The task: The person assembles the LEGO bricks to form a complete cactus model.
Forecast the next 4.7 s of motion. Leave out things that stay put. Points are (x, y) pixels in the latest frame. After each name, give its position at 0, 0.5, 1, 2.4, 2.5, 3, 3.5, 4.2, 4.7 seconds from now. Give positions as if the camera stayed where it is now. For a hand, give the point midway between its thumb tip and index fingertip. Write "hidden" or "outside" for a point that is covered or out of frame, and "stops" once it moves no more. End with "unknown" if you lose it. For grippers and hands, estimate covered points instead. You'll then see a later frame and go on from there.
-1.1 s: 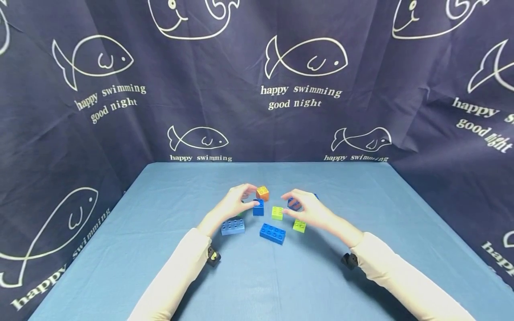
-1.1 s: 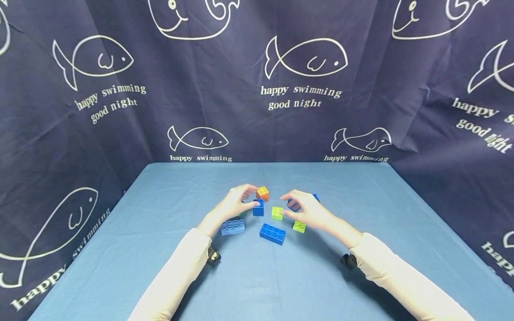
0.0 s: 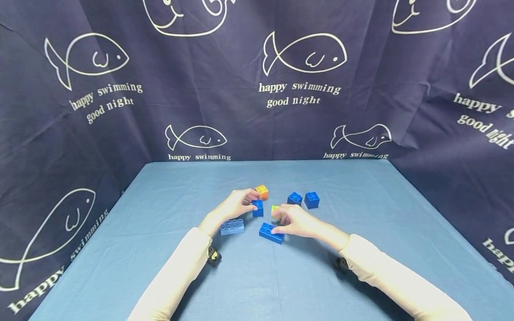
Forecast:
dark blue square brick: (258, 209) (258, 210) (258, 212) (271, 223) (271, 225) (271, 226) (271, 229) stops
dark blue long brick: (271, 233) (273, 231) (274, 230) (290, 211) (290, 210) (285, 214) (280, 217) stops
left hand: (263, 203) (263, 208) (263, 210) (275, 222) (274, 224) (273, 226) stops
right hand: (277, 226) (278, 230) (278, 232) (294, 211) (294, 211) (289, 215) (283, 218) (281, 220) (279, 221)

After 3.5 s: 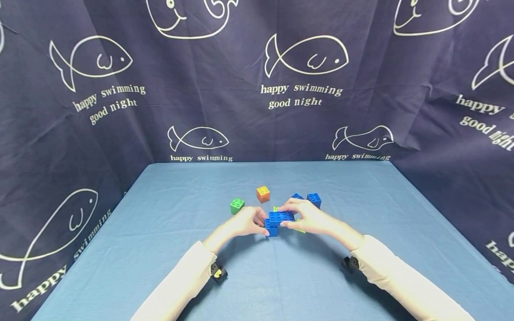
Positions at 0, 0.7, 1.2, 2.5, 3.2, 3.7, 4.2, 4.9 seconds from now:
left hand: (272, 228) (272, 227) (272, 228) (271, 229) (270, 225) (274, 210) (277, 206) (279, 209)

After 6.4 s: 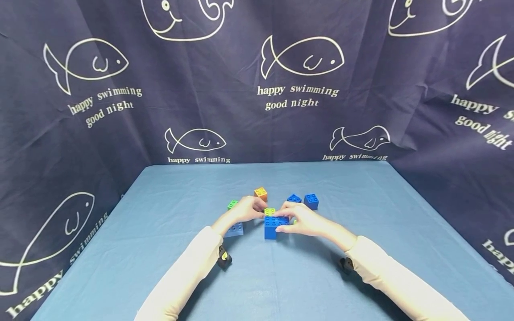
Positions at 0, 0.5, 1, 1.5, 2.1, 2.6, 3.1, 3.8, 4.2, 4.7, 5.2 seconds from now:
lime green square brick: (270, 212) (267, 212) (265, 210) (264, 207) (261, 198) (264, 203) (267, 207) (268, 210) stops
left hand: (271, 213) (269, 213) (269, 212) (267, 208) (264, 199) (266, 203) (269, 207) (271, 211) stops

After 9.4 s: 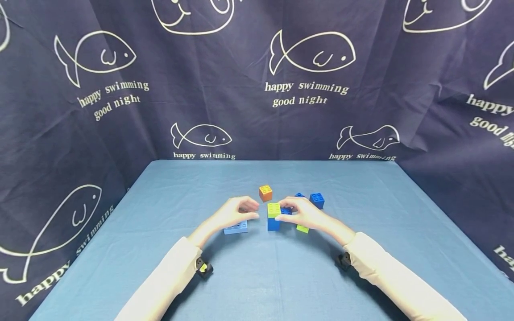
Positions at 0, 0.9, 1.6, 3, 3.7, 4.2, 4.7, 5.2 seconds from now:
light blue long brick: (236, 228) (236, 228) (237, 225) (245, 208) (249, 201) (253, 199) (258, 200) (264, 203)
left hand: (263, 212) (248, 224) (244, 226) (252, 208) (256, 203) (260, 200) (266, 201) (270, 203)

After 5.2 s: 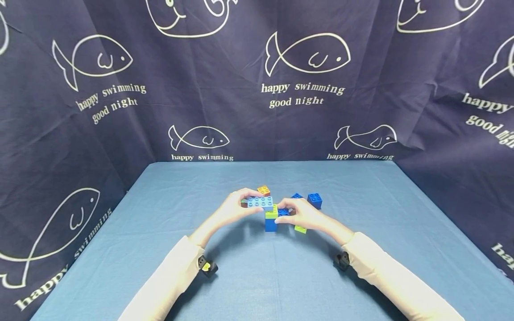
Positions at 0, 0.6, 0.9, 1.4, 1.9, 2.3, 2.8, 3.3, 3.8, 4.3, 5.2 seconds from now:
left hand: (268, 204) (271, 204) (271, 205) (272, 206) (272, 206) (273, 207) (272, 207) (274, 206) stops

